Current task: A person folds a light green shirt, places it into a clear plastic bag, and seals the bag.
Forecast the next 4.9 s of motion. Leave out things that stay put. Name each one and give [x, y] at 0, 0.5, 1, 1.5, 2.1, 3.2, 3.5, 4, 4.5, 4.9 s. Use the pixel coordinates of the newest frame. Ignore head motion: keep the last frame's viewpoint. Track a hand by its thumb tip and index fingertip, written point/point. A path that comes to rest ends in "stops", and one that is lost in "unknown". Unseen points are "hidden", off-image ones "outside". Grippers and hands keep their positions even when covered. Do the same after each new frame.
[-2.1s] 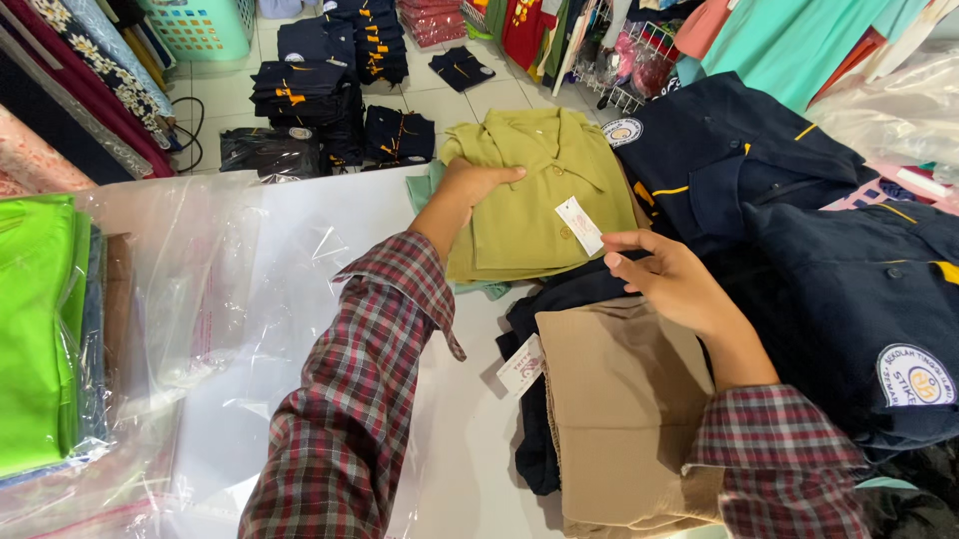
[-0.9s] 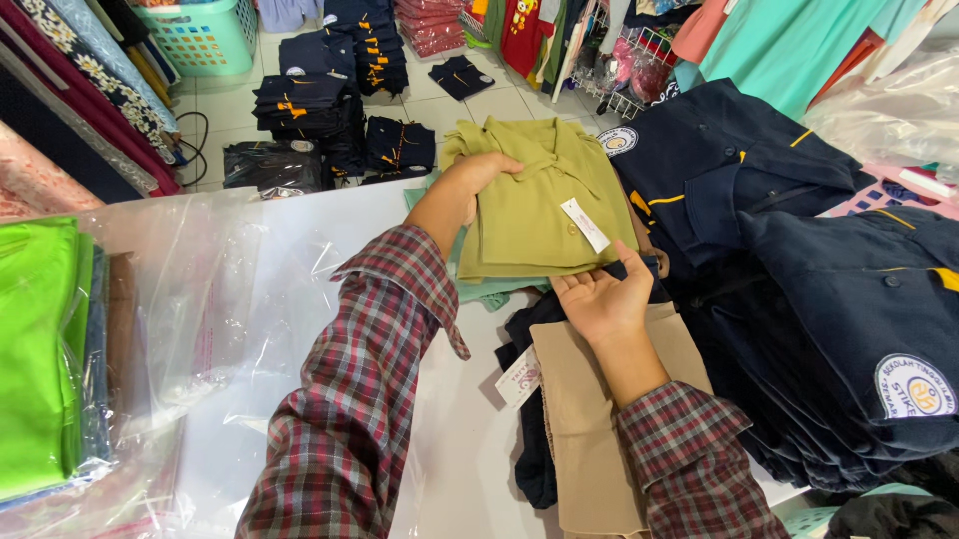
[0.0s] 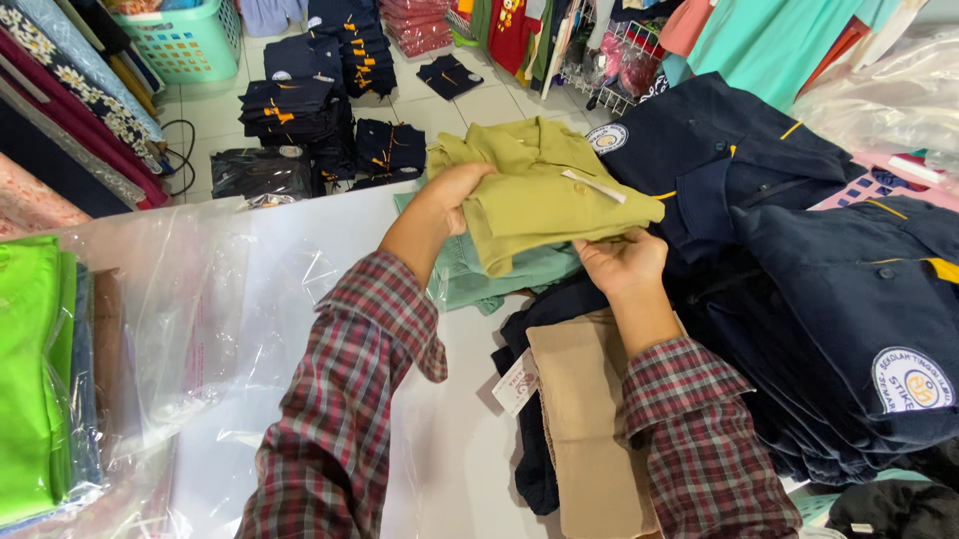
light olive-green collared shirt: [545, 192] [535, 232] [526, 248] [522, 263] [435, 380] [358, 478] [349, 478] [353, 474] [369, 479] [367, 479]
left hand: [505, 178]/[492, 178] [482, 216]/[471, 208] [479, 241]/[465, 212] [474, 257]/[458, 214] [372, 392]/[365, 340] outside/[364, 520] outside/[342, 459] outside/[373, 480] [254, 517]/[211, 499] [291, 499]/[259, 469]
right hand: [626, 216]/[611, 195] [651, 207]/[596, 205] [580, 226]/[568, 227] [579, 247]/[581, 221] [494, 366]/[495, 325] [428, 450]/[426, 426] [483, 419]/[425, 417] [444, 424]/[411, 410] [414, 479]/[437, 436] [421, 478]/[434, 440]

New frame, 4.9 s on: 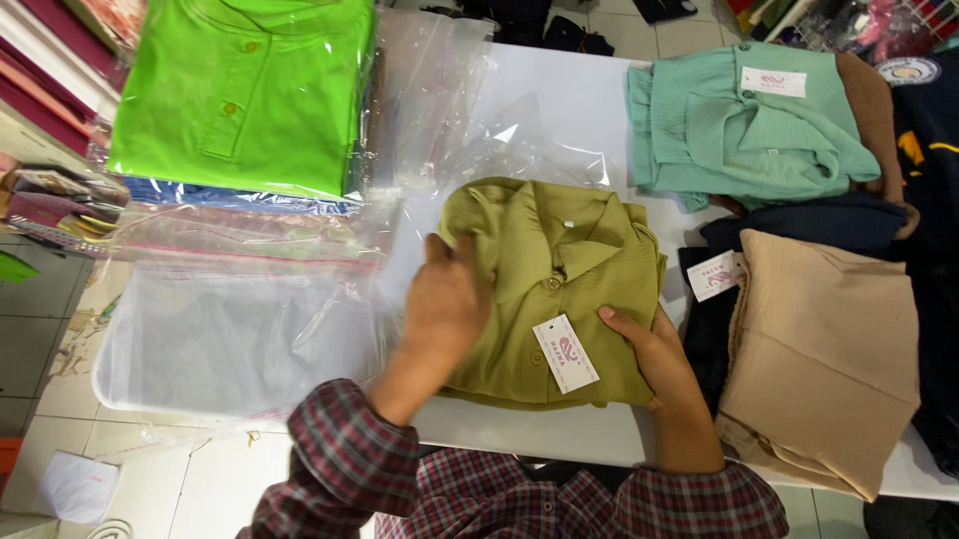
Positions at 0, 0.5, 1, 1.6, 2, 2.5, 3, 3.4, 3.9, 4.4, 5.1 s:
light olive-green collared shirt: [548, 292] [554, 292] [552, 292] [534, 258] [530, 262] [524, 280] [522, 286] [513, 264] [532, 253] [627, 260] [574, 293]
left hand: [487, 278]/[466, 246] [521, 271]/[470, 238] [491, 242]/[455, 234] [589, 237]/[490, 227] [571, 248]/[479, 234] [518, 248]/[488, 234] [514, 266]/[490, 256] [505, 260]/[494, 255] [546, 247]/[484, 213] [638, 326]/[610, 252] [646, 320]/[565, 252]
right hand: [599, 309]/[609, 290] [602, 310]/[614, 285] [598, 318]/[620, 275] [529, 333]/[535, 263] [516, 351]/[513, 270] [574, 252]/[554, 225] [535, 217]/[506, 164] [567, 303]/[552, 286] [539, 293]/[590, 213] [625, 265]/[628, 233] [528, 278]/[584, 263]

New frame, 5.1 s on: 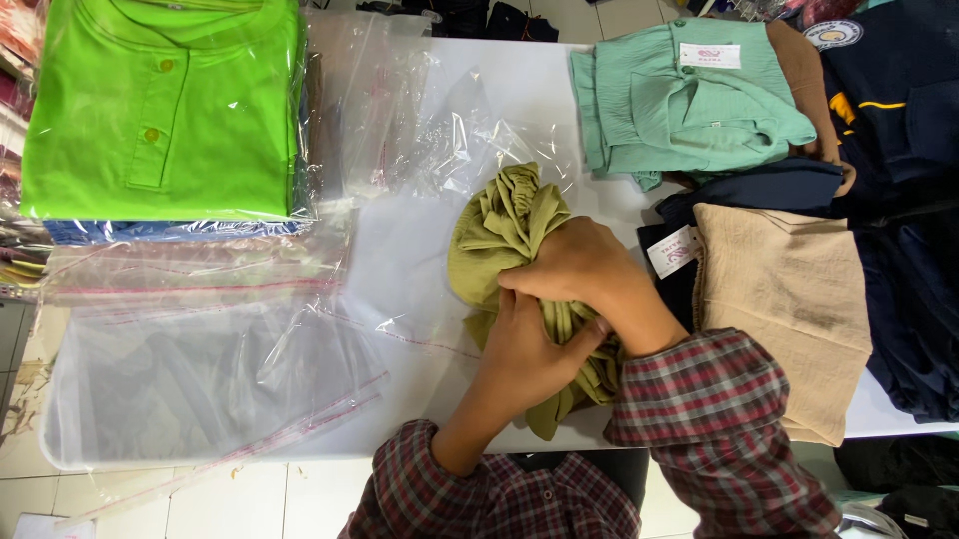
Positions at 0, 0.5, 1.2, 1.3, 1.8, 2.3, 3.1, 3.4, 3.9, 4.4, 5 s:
light olive-green collared shirt: [536, 292] [591, 284] [663, 307] [668, 313] [622, 359] [532, 358] [526, 329] [522, 313] [516, 300] [488, 302] [505, 281]
clear plastic bag: [457, 225] [457, 225] [482, 226] [486, 215] [503, 173] [518, 186] [534, 182] [515, 181] [518, 195] [474, 169] [518, 213]
left hand: [608, 314]/[523, 251] [569, 339]/[584, 268] [421, 297]/[431, 293] [425, 267]/[431, 265] [509, 194]/[498, 192] [510, 236]/[517, 231] [462, 283]/[477, 254] [472, 308]/[478, 276] [458, 292]/[476, 270] [476, 268]/[523, 275] [461, 299]/[507, 281]
right hand: [489, 282]/[545, 258] [587, 231]/[593, 205] [701, 262]/[695, 224] [712, 271]/[712, 221] [640, 325]/[636, 261] [537, 302]/[525, 263] [548, 278]/[536, 260] [550, 266]/[544, 249] [496, 287]/[506, 259] [484, 288]/[492, 250] [494, 258]/[536, 227]

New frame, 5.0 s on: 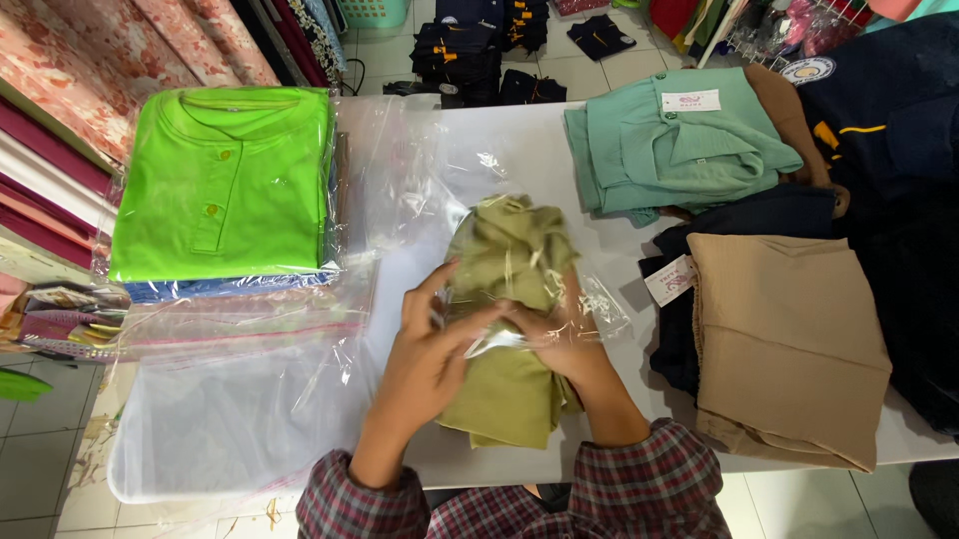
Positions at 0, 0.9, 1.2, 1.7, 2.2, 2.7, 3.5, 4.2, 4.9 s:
light olive-green collared shirt: [506, 314] [497, 307] [520, 287] [523, 281] [502, 284] [512, 291] stops
clear plastic bag: [509, 252] [505, 251] [527, 265] [523, 274] [510, 283] [511, 287] [513, 294] stops
left hand: [464, 330]/[501, 311] [461, 316]/[448, 265] [469, 344]/[472, 294] [457, 386]/[466, 346] [477, 371]/[485, 366] [498, 377]/[500, 381] [487, 383]/[496, 391] [490, 389]/[501, 391] [498, 397]/[505, 414]
right hand: [493, 294]/[533, 264] [499, 291]/[507, 278] [510, 292]/[533, 256] [526, 273]/[543, 252] [516, 274]/[536, 230] [527, 287]/[531, 258] [507, 308]/[469, 282] [514, 309]/[510, 261] [514, 304]/[482, 254]

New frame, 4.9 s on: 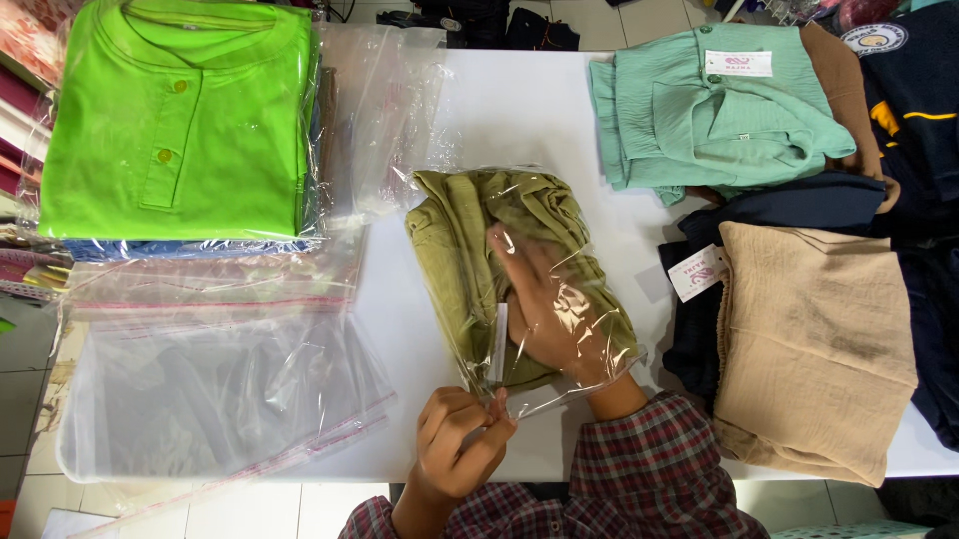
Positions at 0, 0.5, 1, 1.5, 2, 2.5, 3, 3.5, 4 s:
light olive-green collared shirt: [517, 280] [517, 276] [513, 273] [531, 277] [524, 277] [531, 277] stops
clear plastic bag: [521, 289] [522, 286] [515, 280] [533, 285] [527, 284] [533, 284] stops
left hand: [500, 396]/[508, 417] [507, 399]/[517, 404] [411, 223]/[393, 225] [463, 203]/[409, 207] [439, 219]/[430, 196] [442, 219]/[418, 200] [432, 196]/[427, 190] [436, 202]/[420, 190] [443, 212]/[414, 186]
right hand: [522, 289]/[491, 231] [522, 248]/[523, 268] [461, 256]/[432, 207] [462, 277]/[446, 231] [481, 305]/[458, 264] [487, 319]/[505, 241] [463, 285]/[440, 226] [476, 298]/[451, 249] [500, 279]/[522, 211]

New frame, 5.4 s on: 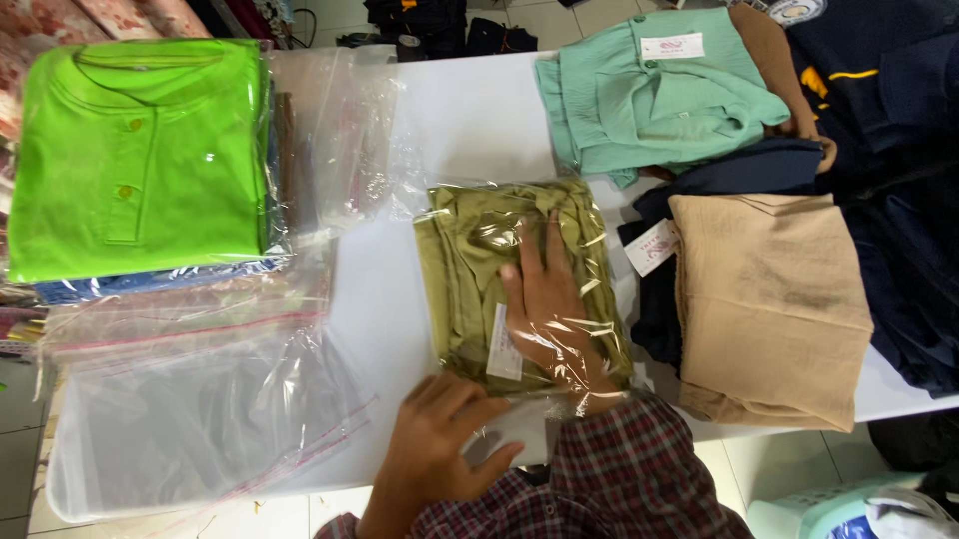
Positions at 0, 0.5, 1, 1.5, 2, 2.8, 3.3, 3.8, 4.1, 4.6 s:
light olive-green collared shirt: [518, 287] [523, 285] [506, 266] [494, 260] [493, 258] [496, 249] [470, 237] [467, 244] [462, 303] [481, 285]
clear plastic bag: [520, 298] [524, 295] [507, 276] [497, 269] [495, 266] [497, 226] [462, 210] [457, 189] [462, 258] [483, 268]
left hand: [525, 441]/[510, 407] [453, 223]/[414, 199] [414, 217]/[389, 197] [401, 248]/[385, 222] [417, 368]/[437, 354] [349, 168]/[344, 168] [337, 160]/[353, 160] [283, 211]/[268, 206] [296, 170]/[286, 161] [429, 233]/[408, 207]
right hand: [507, 265]/[523, 217] [546, 293]/[538, 249] [509, 255]/[507, 231] [616, 389]/[593, 378] [635, 318]/[593, 292] [645, 145]/[661, 79] [536, 151]/[556, 160] [582, 193]/[572, 204] [598, 216]/[586, 204] [570, 238]/[605, 207]

